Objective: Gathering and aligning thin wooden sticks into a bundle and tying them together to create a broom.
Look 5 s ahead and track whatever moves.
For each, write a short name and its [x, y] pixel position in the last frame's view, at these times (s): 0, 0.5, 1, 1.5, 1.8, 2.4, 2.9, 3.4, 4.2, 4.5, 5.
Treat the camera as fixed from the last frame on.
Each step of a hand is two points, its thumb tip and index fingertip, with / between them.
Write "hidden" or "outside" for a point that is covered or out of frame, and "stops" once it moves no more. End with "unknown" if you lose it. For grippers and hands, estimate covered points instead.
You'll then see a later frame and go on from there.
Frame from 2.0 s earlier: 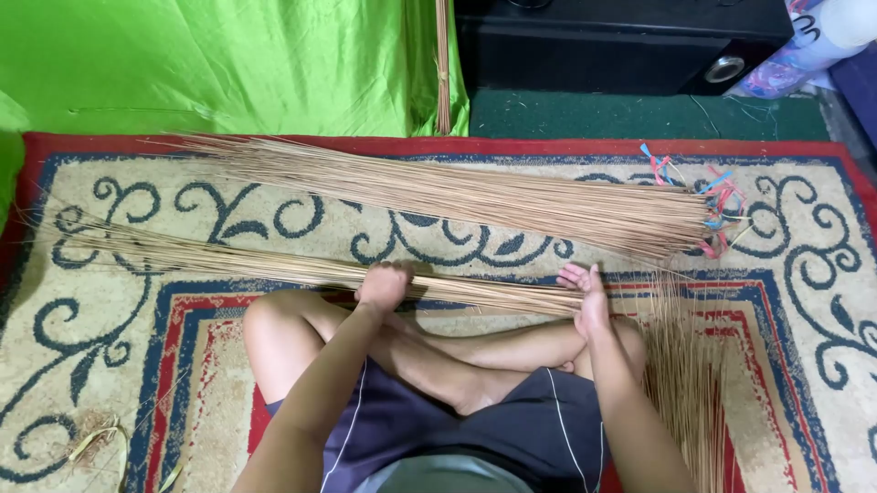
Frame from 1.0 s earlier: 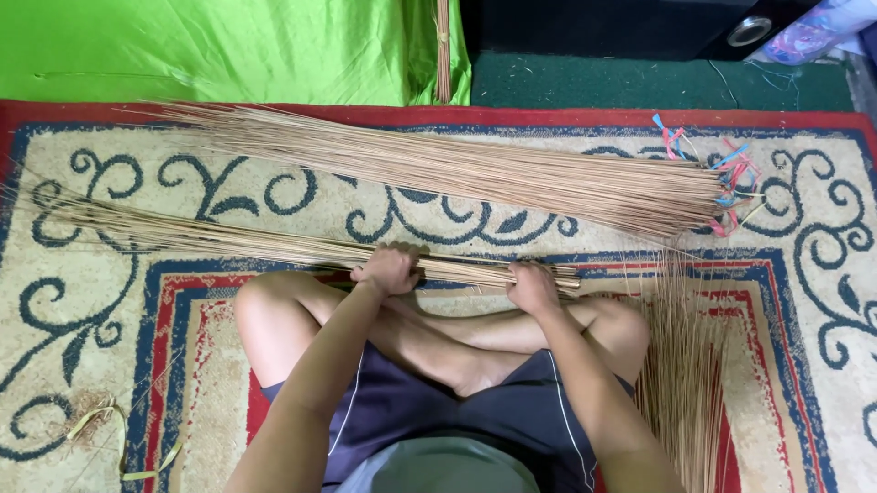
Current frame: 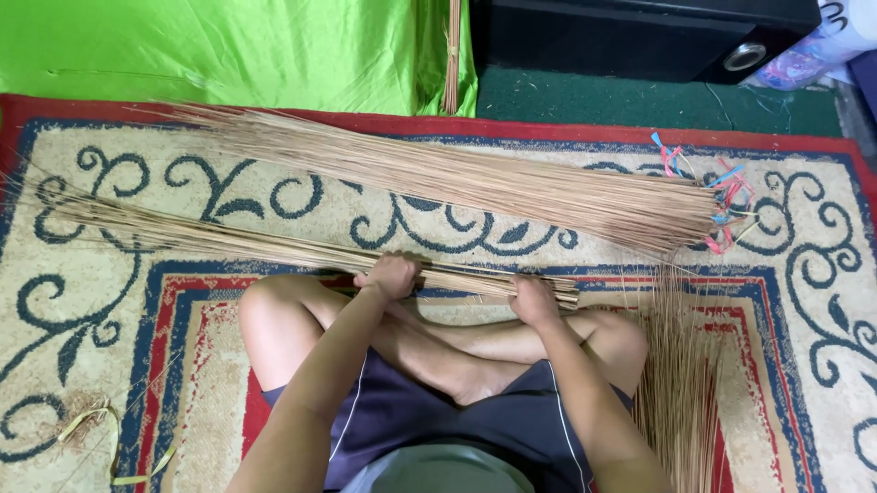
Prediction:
left hand: [407, 292]/[398, 285] [420, 281]/[416, 269] [420, 282]/[416, 268] [415, 285]/[412, 271] [414, 287]/[409, 273] [407, 289]/[404, 279] [401, 283]/[401, 279] [411, 281]/[412, 269] [410, 283]/[408, 269] [405, 281]/[407, 272] [407, 281]/[403, 278]

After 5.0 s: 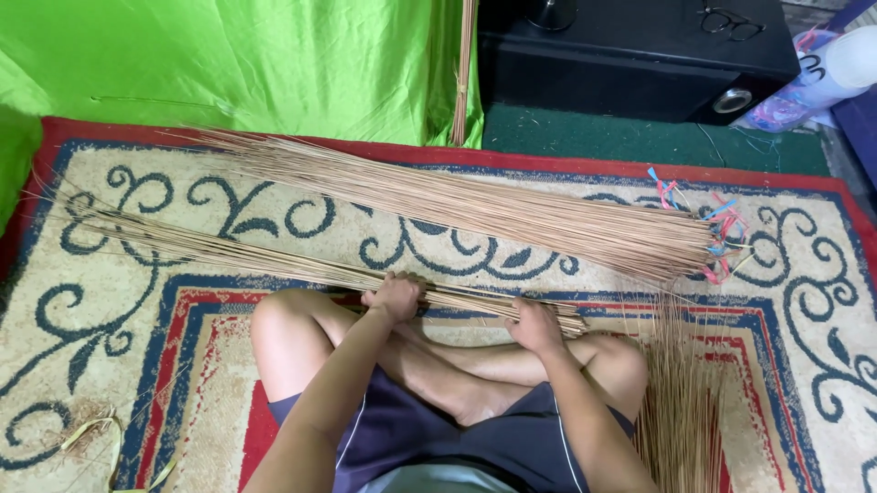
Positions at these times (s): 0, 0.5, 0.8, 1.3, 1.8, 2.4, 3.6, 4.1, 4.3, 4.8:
slim bundle of thin wooden sticks: [336, 274] [335, 273] [335, 275] [335, 276] [335, 275] [334, 273] [369, 266] [362, 272] [361, 268] [357, 266]
left hand: [414, 303]/[409, 300] [416, 305]/[415, 296] [414, 305]/[417, 294] [415, 305]/[417, 296] [411, 306]/[418, 292] [415, 300]/[419, 290] [330, 253]/[329, 248] [271, 250]/[266, 250] [294, 253]/[295, 240] [431, 284]/[435, 272]
right hand: [507, 321]/[514, 312] [510, 321]/[512, 311] [513, 319]/[510, 314] [514, 321]/[513, 315] [507, 322]/[511, 307] [505, 321]/[512, 310] [604, 320]/[611, 309] [596, 317]/[601, 310] [595, 317]/[596, 307] [561, 305]/[559, 291]

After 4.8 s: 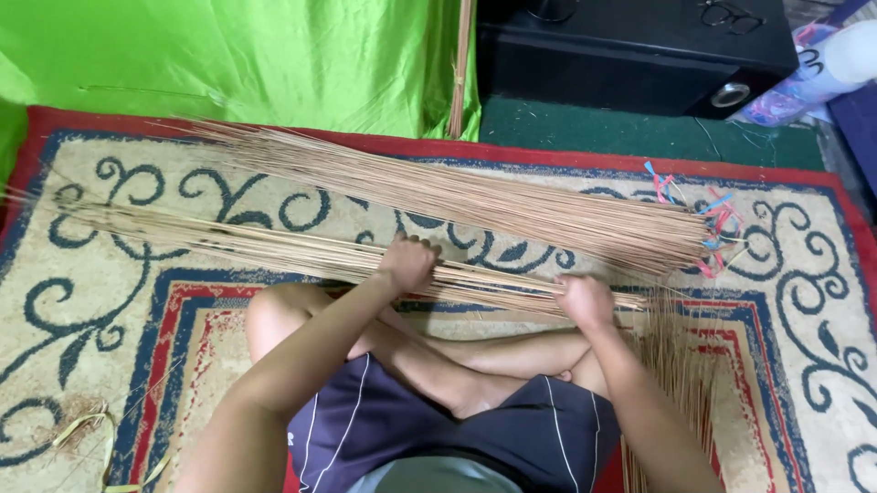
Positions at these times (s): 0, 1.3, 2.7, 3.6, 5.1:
slim bundle of thin wooden sticks: [349, 259] [333, 267] [325, 260] [320, 254] [327, 259]
left hand: [424, 278]/[428, 265] [426, 283]/[418, 288] [433, 285]/[425, 288] [420, 273]/[418, 275] [433, 283]/[430, 285]
right hand: [554, 298]/[552, 284] [611, 297]/[617, 279] [613, 274]/[565, 265] [566, 298]/[563, 277] [619, 273]/[574, 264]

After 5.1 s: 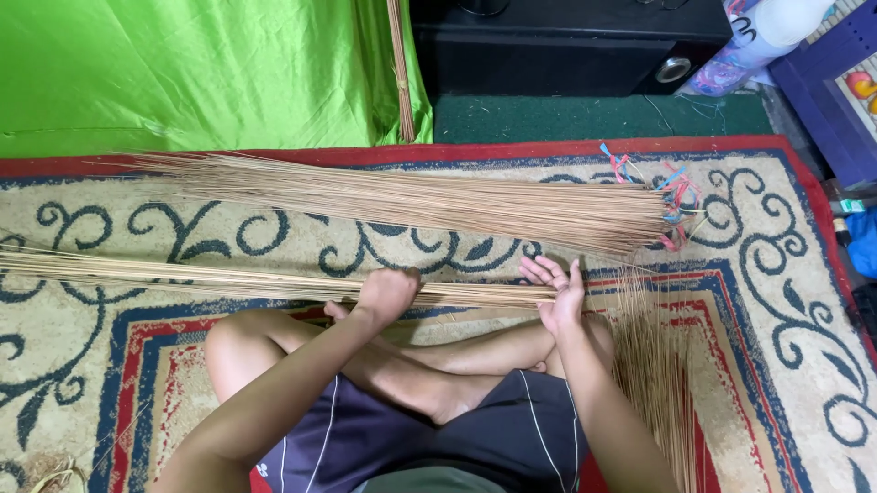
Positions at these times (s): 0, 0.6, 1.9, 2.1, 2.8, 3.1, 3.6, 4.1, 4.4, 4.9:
left hand: [401, 293]/[399, 295] [398, 288]/[397, 290] [405, 311]/[402, 310] [402, 313]/[407, 301] [406, 314]/[411, 296] [404, 310]/[409, 298] [396, 310]/[392, 316] [404, 309]/[398, 301] stops
right hand: [581, 260]/[538, 257] [567, 273]/[523, 271] [479, 315]/[476, 302] [478, 312]/[474, 298] [473, 313]/[478, 300] [476, 315]/[483, 299] [484, 307]/[489, 294] [560, 273]/[552, 265] [550, 265]/[527, 263] [550, 265]/[519, 264]

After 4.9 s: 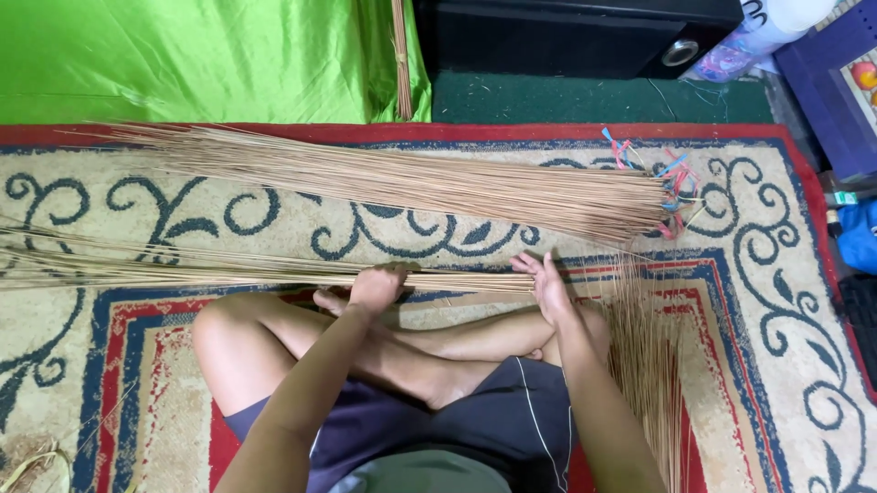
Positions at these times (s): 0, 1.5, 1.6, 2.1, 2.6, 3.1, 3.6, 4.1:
left hand: [401, 294]/[397, 281] [396, 305]/[392, 307] [397, 303]/[391, 304] [410, 299]/[398, 297] [402, 300]/[409, 281] [399, 301]/[404, 279] [397, 281]/[400, 274] [395, 295]/[399, 281]
right hand: [553, 251]/[521, 249] [478, 295]/[472, 283] [477, 297]/[472, 282] [477, 300]/[478, 282] [483, 296]/[480, 277] [485, 293]/[479, 280] [474, 298]/[481, 277] [478, 301]/[475, 285]

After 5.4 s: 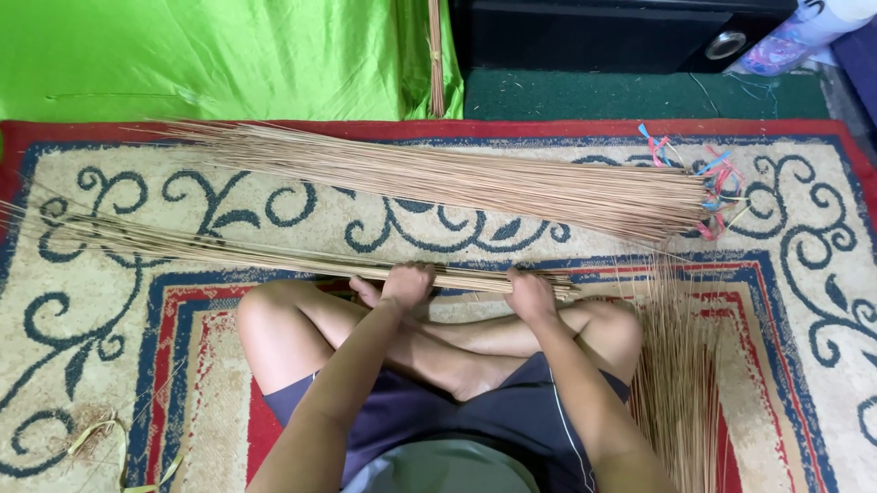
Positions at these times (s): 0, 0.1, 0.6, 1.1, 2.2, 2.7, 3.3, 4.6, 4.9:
left hand: [429, 292]/[422, 287] [422, 291]/[416, 293] [426, 284]/[430, 269] [422, 284]/[430, 267] [429, 274]/[429, 269] [427, 271]/[429, 268] [426, 274]/[429, 266] [437, 279]/[432, 272] [437, 277]/[432, 272]

